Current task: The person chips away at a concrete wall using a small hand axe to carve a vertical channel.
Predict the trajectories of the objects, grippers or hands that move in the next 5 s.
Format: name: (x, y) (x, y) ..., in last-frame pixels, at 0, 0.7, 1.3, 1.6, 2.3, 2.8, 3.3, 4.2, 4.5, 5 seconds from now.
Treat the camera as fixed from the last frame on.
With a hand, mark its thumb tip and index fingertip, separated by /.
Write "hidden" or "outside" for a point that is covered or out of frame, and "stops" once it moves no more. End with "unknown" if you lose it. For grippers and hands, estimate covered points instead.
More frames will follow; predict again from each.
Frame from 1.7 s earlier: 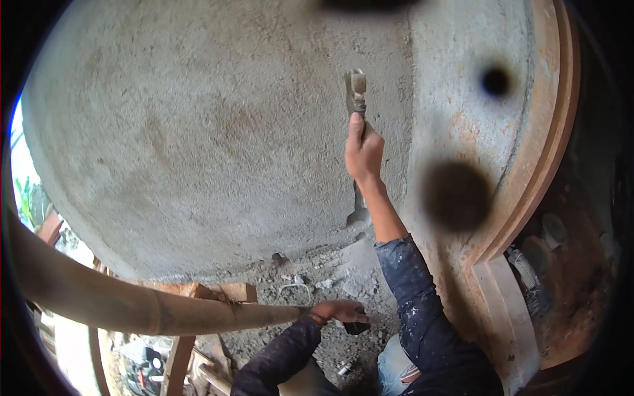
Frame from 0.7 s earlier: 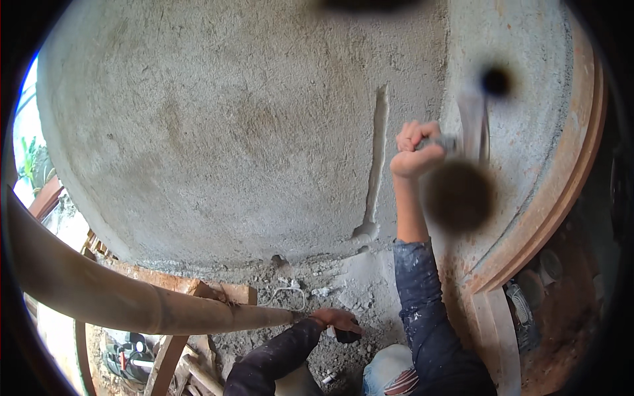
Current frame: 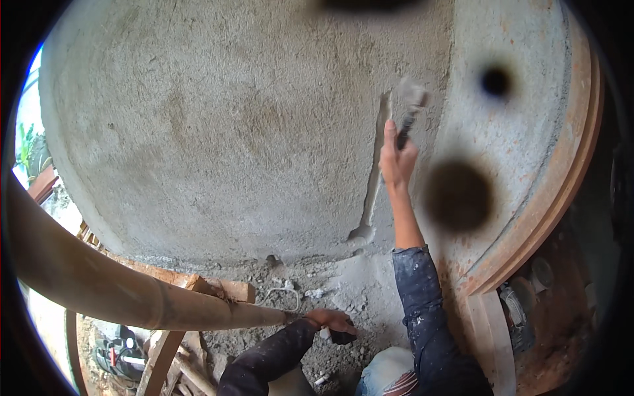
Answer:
small hand axe: (409, 119) (390, 121) (450, 148) (409, 114) (394, 195) (362, 235) (442, 150) (481, 147) (461, 173) (398, 144)
small black device: (342, 335) (338, 332) (344, 334) (340, 335) (337, 331) (337, 344) (334, 367) outside outside outside
left hand: (356, 330)/(345, 332) (358, 329)/(347, 332) (358, 328)/(347, 326) (357, 331)/(346, 332) (354, 325)/(342, 327) (350, 333)/(338, 332) (356, 372)/(317, 346) outside outside outside
right hand: (390, 122)/(387, 147) (395, 126)/(389, 148) (422, 112)/(407, 137) (396, 117)/(389, 142) (372, 209)/(389, 229) (356, 240)/(359, 252) (418, 132)/(423, 165) (420, 104)/(415, 137) (406, 138)/(412, 162) (398, 153)/(403, 170)

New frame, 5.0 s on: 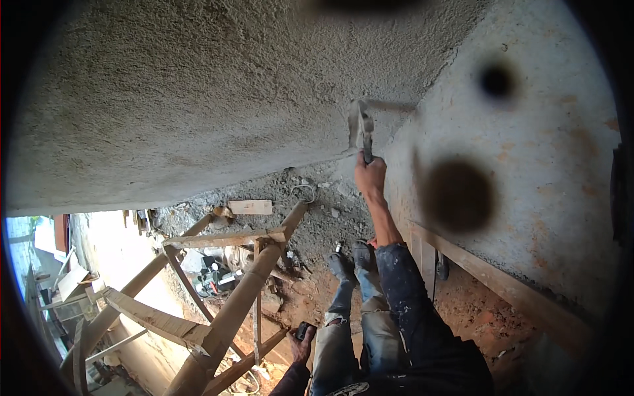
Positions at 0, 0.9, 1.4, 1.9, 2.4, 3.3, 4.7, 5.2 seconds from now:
small hand axe: (367, 144) (393, 200) (364, 146) (377, 163) (406, 219) (367, 149) (372, 146) (375, 152)
small black device: (303, 331) (305, 330) (304, 331) (306, 333) (310, 326) (308, 329) (316, 326) (313, 326)
left hand: (311, 327)/(298, 328) (309, 327)/(297, 327) (308, 327)/(299, 328) (312, 327)/(303, 327) (315, 322)/(305, 323) stops

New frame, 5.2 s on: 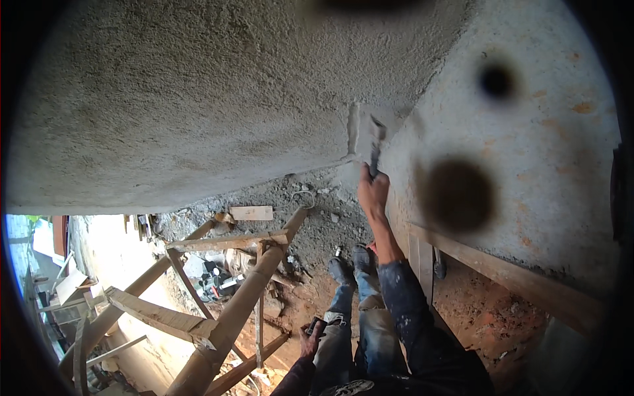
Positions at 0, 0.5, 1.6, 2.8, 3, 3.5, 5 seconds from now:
small hand axe: (375, 152) (405, 177) (360, 142) (356, 160) (365, 141) (364, 163) (392, 163)
right hand: (366, 161)/(367, 180) (382, 151)/(378, 173) (356, 152)/(357, 169) (348, 161)/(348, 172) (350, 156)/(350, 165) (359, 167)/(361, 177) (365, 144)/(362, 164)

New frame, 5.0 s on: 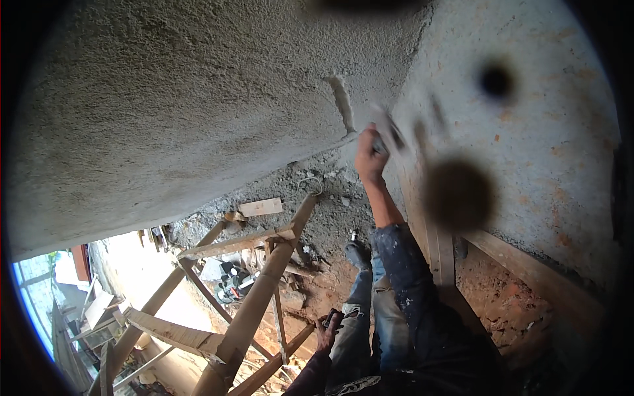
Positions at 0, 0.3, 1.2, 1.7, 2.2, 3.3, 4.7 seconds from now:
small hand axe: (381, 145) (386, 159) (356, 136) (382, 148) (376, 217) (342, 115) (348, 209)
small black device: (332, 318) (332, 322) (327, 323) (330, 322) (334, 308) (261, 353) (445, 287)
left hand: (331, 316)/(325, 317) (337, 316)/(330, 317) (332, 318)/(326, 319) (333, 318)/(326, 319) (340, 305)/(327, 300) (265, 336)/(233, 357) (438, 295)/(458, 281)
right hand: (349, 129)/(349, 150) (366, 129)/(361, 146) (354, 140)/(357, 157) (361, 134)/(359, 151) (373, 225)/(377, 222) (347, 136)/(349, 140) (352, 220)/(352, 216)

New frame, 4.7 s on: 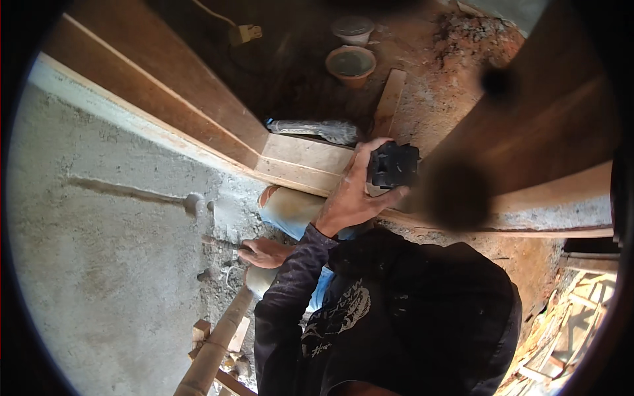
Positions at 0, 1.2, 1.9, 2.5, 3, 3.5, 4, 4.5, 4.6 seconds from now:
small hand axe: (230, 246) (94, 149) (103, 183) (89, 216) (113, 216) (104, 184) (105, 189) (99, 199) (108, 228)
right hand: (241, 249)/(250, 247) (101, 169)/(113, 179) (109, 192)/(119, 188) (100, 224)/(108, 216) (100, 216)/(108, 206) (110, 190)/(119, 186) (110, 196)/(124, 192) (108, 208)/(120, 204) (107, 226)/(112, 215)

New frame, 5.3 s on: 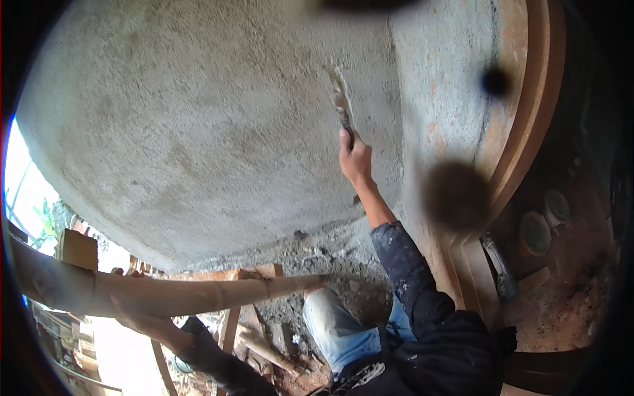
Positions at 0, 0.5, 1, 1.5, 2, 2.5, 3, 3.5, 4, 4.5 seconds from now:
small hand axe: (345, 119) (367, 112) (404, 117) (401, 116) (367, 98) (348, 100) (347, 98) (352, 86) (376, 77) (388, 83)
left hand: (109, 273)/(125, 269) (110, 285)/(120, 272) (113, 296)/(112, 273) (111, 294)/(112, 273) (112, 292)/(113, 270) (113, 291)/(115, 271) (113, 291)/(114, 271) (112, 294)/(113, 273) (113, 296)/(113, 275) (116, 291)/(116, 271)
right hand: (347, 133)/(351, 140) (360, 124)/(356, 136) (378, 106)/(368, 116) (372, 107)/(362, 112) (358, 103)/(359, 119) (352, 105)/(356, 125) (348, 106)/(352, 121) (344, 101)/(345, 121) (364, 88)/(352, 109) (373, 91)/(367, 105)

